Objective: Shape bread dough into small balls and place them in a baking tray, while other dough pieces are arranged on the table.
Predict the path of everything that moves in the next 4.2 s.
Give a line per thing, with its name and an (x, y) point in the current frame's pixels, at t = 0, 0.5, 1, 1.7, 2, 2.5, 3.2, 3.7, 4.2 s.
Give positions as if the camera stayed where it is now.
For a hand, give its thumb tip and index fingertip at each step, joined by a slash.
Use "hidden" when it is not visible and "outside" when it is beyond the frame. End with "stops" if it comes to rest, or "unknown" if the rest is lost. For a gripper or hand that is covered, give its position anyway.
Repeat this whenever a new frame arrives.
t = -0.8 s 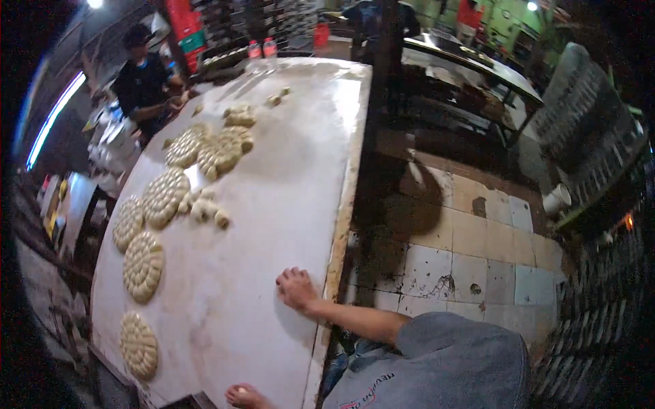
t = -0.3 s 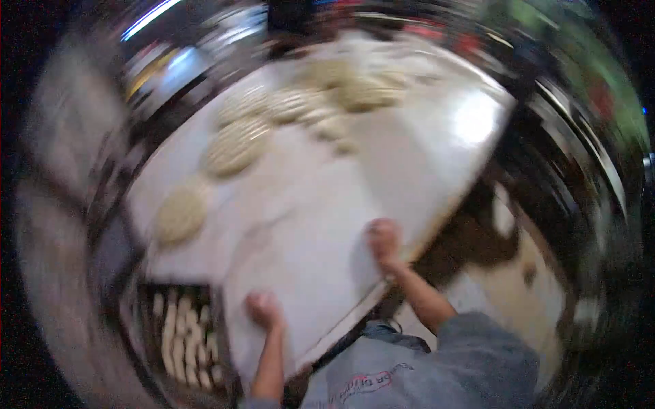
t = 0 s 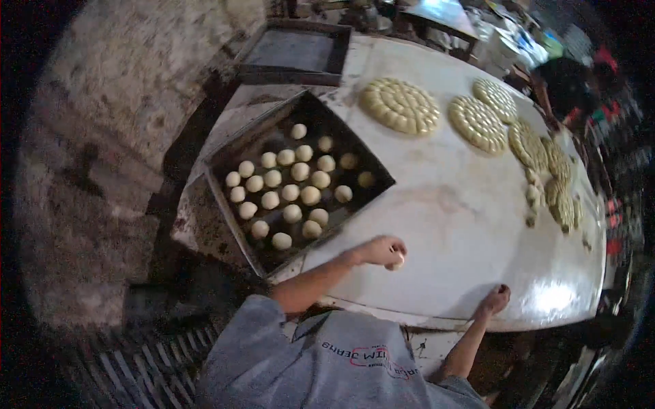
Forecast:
small dough ball: (397, 260) (284, 143) stops
small dough piece: (531, 219) (531, 219) (531, 219) (463, 277) (481, 273) (507, 252) (502, 269) (509, 278) (385, 177)
small dough piece: hidden hidden hidden hidden (398, 259) (425, 240) (396, 267) (379, 270) (228, 168)
left hand: (394, 257)/(399, 247) (350, 149)/(346, 146) (451, 242)/(447, 242) (459, 261)/(446, 232) (405, 253)/(403, 245) (439, 239)/(438, 241) (404, 261)/(402, 262) (380, 268)/(377, 259) (234, 163)/(224, 154)
right hand: (498, 285)/(499, 285) (497, 286)/(498, 287) (530, 232)/(531, 235) (441, 284)/(446, 260) (477, 278)/(477, 266) (503, 250)/(508, 249) (500, 268)/(503, 265) (503, 275)/(509, 272) (391, 180)/(388, 162)

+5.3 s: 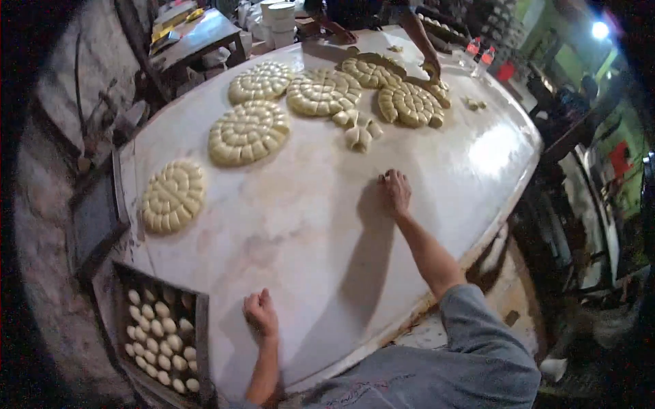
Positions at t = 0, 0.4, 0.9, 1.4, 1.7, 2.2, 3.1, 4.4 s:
strip of dough segments: (360, 135) (351, 143) (379, 203) (320, 326) (270, 238) stops
small dough piece: hidden hidden hidden hidden hidden (325, 311) (234, 324) (130, 322)
small dough piece: hidden hidden hidden hidden (373, 346) (403, 287) (406, 214) (212, 324)
left hand: (264, 296)/(264, 304) (264, 290)/(268, 297) (275, 283)/(276, 289) (292, 301)/(307, 301) (265, 242)/(291, 232) (327, 316)/(324, 309) (244, 310)/(241, 313) (133, 323)/(124, 319)
right hand: (381, 179)/(387, 176) (359, 135)/(362, 128) (387, 212)/(388, 212) (332, 343)/(330, 336) (378, 347)/(378, 340) (406, 275)/(399, 270) (396, 216)/(399, 210) (215, 332)/(207, 307)

